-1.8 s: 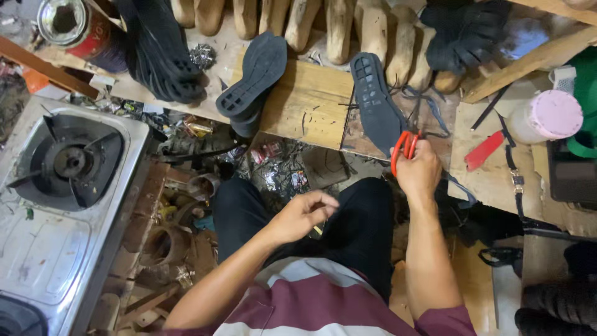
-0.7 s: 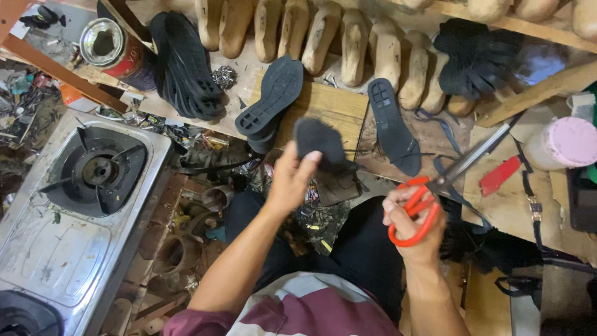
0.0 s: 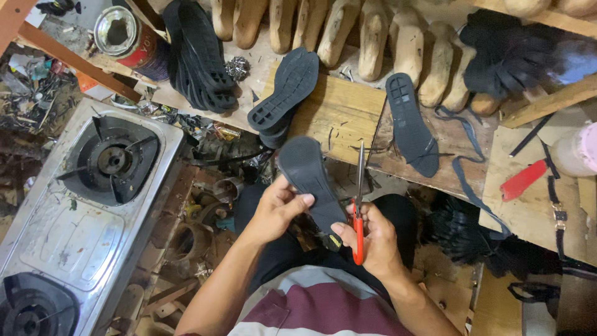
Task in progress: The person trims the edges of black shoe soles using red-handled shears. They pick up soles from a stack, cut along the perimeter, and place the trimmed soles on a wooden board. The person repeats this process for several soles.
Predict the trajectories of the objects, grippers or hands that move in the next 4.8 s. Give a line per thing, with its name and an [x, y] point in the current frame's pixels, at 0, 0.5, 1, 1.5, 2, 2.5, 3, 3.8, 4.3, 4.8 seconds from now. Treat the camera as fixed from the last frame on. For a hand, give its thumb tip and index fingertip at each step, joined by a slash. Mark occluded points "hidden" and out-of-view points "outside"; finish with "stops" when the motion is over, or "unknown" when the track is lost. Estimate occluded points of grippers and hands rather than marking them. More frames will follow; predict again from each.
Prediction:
red-handled shears: [359, 209] [351, 243] [345, 245] [349, 245] [349, 247] [354, 248] [368, 230] [352, 221] [352, 225] [352, 226]
black rubber shoe sole: [312, 186] [291, 167] [297, 180] [298, 181] [291, 174] [311, 180] [321, 180] [314, 195] [311, 195] [310, 199]
left hand: [311, 200]/[312, 173] [298, 193]/[295, 163] [292, 195]/[297, 175] [306, 196]/[305, 176] [300, 189]/[299, 170] [316, 194]/[317, 176] [312, 184]/[309, 158] [310, 197]/[310, 177] [301, 197]/[304, 178] [298, 195]/[303, 181]
right hand: [337, 229]/[348, 215] [344, 263]/[351, 245] [340, 266]/[343, 258] [336, 264]/[345, 248] [344, 263]/[341, 252] [339, 254]/[346, 256] [347, 247]/[350, 243] [333, 243]/[355, 221] [338, 247]/[354, 234] [340, 247]/[351, 235]

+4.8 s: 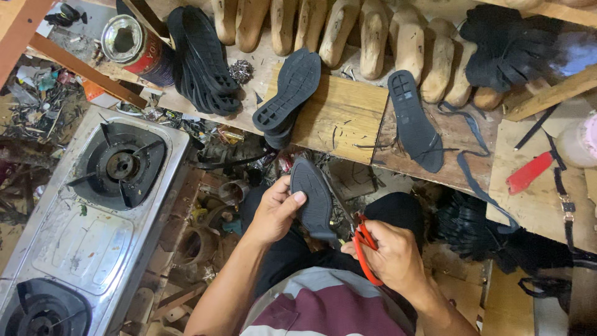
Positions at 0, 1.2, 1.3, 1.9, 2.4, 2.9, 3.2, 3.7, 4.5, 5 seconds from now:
red-handled shears: [356, 223] [359, 215] [360, 215] [362, 221] [364, 226] [375, 238] [357, 221] [367, 204] [345, 231] [343, 227]
black rubber shoe sole: [313, 198] [311, 200] [310, 200] [303, 210] [297, 211] [296, 219] [329, 237] [312, 209] [261, 178] [266, 183]
left hand: [301, 194]/[307, 180] [303, 201]/[310, 188] [301, 202]/[309, 188] [294, 208]/[305, 197] [290, 210]/[303, 198] [286, 218]/[298, 208] [323, 232]/[336, 214] [291, 209]/[301, 185] [262, 187]/[247, 162] [269, 193]/[255, 165]
right hand: [345, 244]/[355, 232] [346, 243]/[365, 224] [350, 242]/[366, 223] [354, 254]/[369, 222] [359, 259]/[374, 231] [379, 269]/[393, 250] [343, 244]/[351, 231] [342, 235]/[347, 222] [335, 255]/[350, 240] [332, 254]/[349, 237]

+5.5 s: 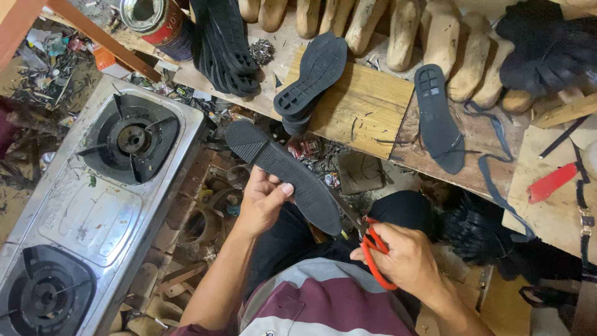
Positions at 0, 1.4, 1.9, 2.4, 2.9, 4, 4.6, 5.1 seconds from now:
red-handled shears: [362, 227] [347, 231] [352, 225] [350, 208] [361, 227] [365, 195] [382, 207] [384, 225]
black rubber shoe sole: [287, 176] [306, 203] [308, 191] [321, 208] [309, 203] [298, 210] [295, 97] [315, 75]
left hand: [289, 188]/[281, 154] [302, 197]/[304, 171] [287, 176]/[292, 156] [310, 202]/[316, 181] [303, 207]/[313, 180] [288, 175]/[323, 190] [298, 119]/[252, 73] [299, 111]/[286, 86]
right hand: [353, 253]/[368, 239] [335, 251]/[346, 243] [338, 245]/[350, 236] [329, 239]/[353, 215] [349, 262]/[372, 237] [356, 223]/[378, 204] [376, 228]/[390, 219] [375, 240]/[391, 237]

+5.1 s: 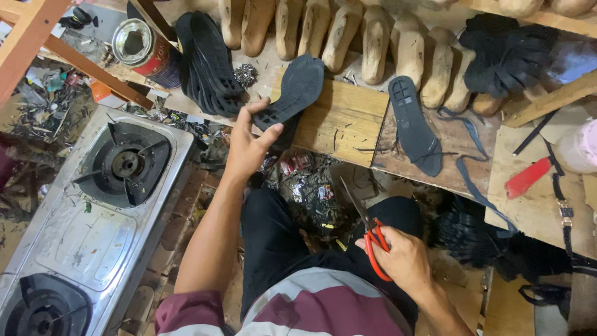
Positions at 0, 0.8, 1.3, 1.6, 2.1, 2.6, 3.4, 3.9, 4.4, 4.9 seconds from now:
red-handled shears: [368, 227] [365, 229] [450, 148] [439, 131] [331, 255] [365, 231] [364, 195] [350, 219] [358, 230] [355, 233]
black rubber shoe sole: [414, 126] [414, 126] [414, 126] [411, 125] [344, 209] [292, 191] [334, 202] [315, 203] [299, 207] [298, 210]
left hand: [279, 125]/[267, 103] [291, 119]/[278, 106] [331, 179]/[324, 157] [335, 217]/[333, 201] [332, 187]/[341, 178] [278, 173]/[277, 155] [332, 208]/[334, 189] [303, 197]/[303, 183] [298, 208]/[303, 192] [299, 211]/[305, 194]
right hand: [361, 242]/[376, 238] [358, 246]/[371, 234] [444, 161]/[456, 157] [433, 149]/[442, 139] [350, 253]/[343, 240] [362, 239]/[369, 224] [341, 213]/[351, 195] [334, 243]/[356, 221] [349, 259]/[370, 237] [344, 263]/[362, 232]

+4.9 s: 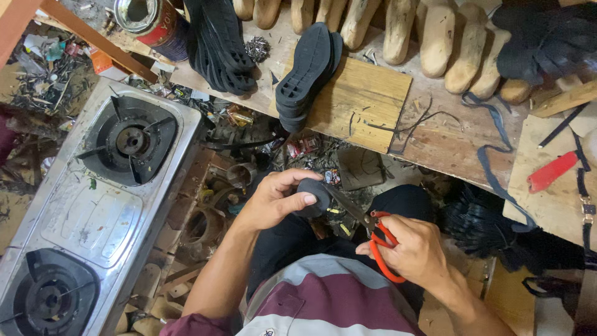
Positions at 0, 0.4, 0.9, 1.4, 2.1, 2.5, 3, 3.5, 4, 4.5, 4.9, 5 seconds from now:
red-handled shears: [369, 224] [389, 207] [366, 220] [375, 210] [357, 213] [349, 204] [347, 211] [350, 212] [351, 212] [365, 212] [350, 212] [349, 215]
black rubber shoe sole: [312, 198] [290, 140] [275, 191] [310, 190] [308, 183] [304, 181] [307, 188] [310, 189] [315, 199] [303, 198] [308, 206] [306, 206]
left hand: [312, 200]/[318, 181] [240, 149]/[223, 136] [301, 182]/[282, 153] [331, 206]/[323, 198] [296, 177]/[290, 152] [299, 182]/[292, 159] [304, 190]/[301, 170] [307, 194]/[307, 173] [311, 203]/[316, 179] [297, 198]/[302, 189] [303, 205]/[308, 195] [303, 205]/[307, 196]
right hand: [357, 254]/[377, 223] [379, 236]/[395, 223] [352, 249]/[370, 223] [353, 232]/[362, 213] [344, 239]/[364, 215] [332, 235]/[355, 203] [332, 240]/[350, 209] [335, 240]/[357, 218] [338, 242]/[355, 218] [353, 242]/[367, 221] [336, 245]/[356, 212] [337, 248]/[356, 217]

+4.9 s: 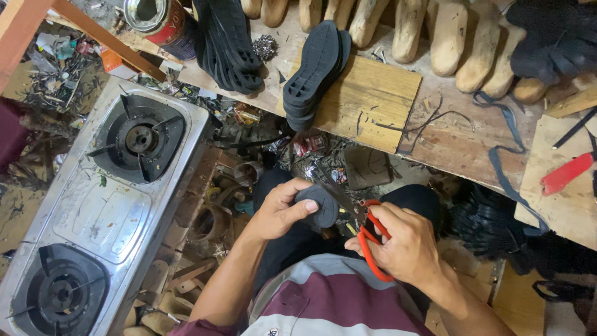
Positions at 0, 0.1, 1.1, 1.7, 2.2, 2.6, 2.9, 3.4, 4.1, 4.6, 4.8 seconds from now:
red-handled shears: [360, 214] [360, 217] [370, 202] [364, 204] [347, 218] [347, 220] [347, 223] stops
black rubber shoe sole: [317, 206] [315, 206] [349, 216] [294, 184] [265, 168] [265, 169] [265, 170] [263, 171] [277, 178] [284, 183] [285, 183]
left hand: [312, 205]/[317, 195] [312, 206]/[316, 196] [334, 218]/[334, 195] [296, 194]/[294, 171] [272, 179]/[259, 153] [272, 180]/[258, 153] [273, 183]/[257, 154] [273, 186]/[259, 159] [287, 198]/[279, 174] [291, 205]/[287, 180] [294, 204]/[290, 181]
right hand: [346, 247]/[366, 214] [347, 250]/[366, 219] [355, 223]/[365, 216] [346, 227]/[355, 212] [337, 252]/[352, 216] [337, 253]/[349, 219] [336, 254]/[351, 230] [342, 250]/[357, 235] [341, 254]/[360, 235] [343, 259]/[361, 235] [343, 258]/[358, 231]

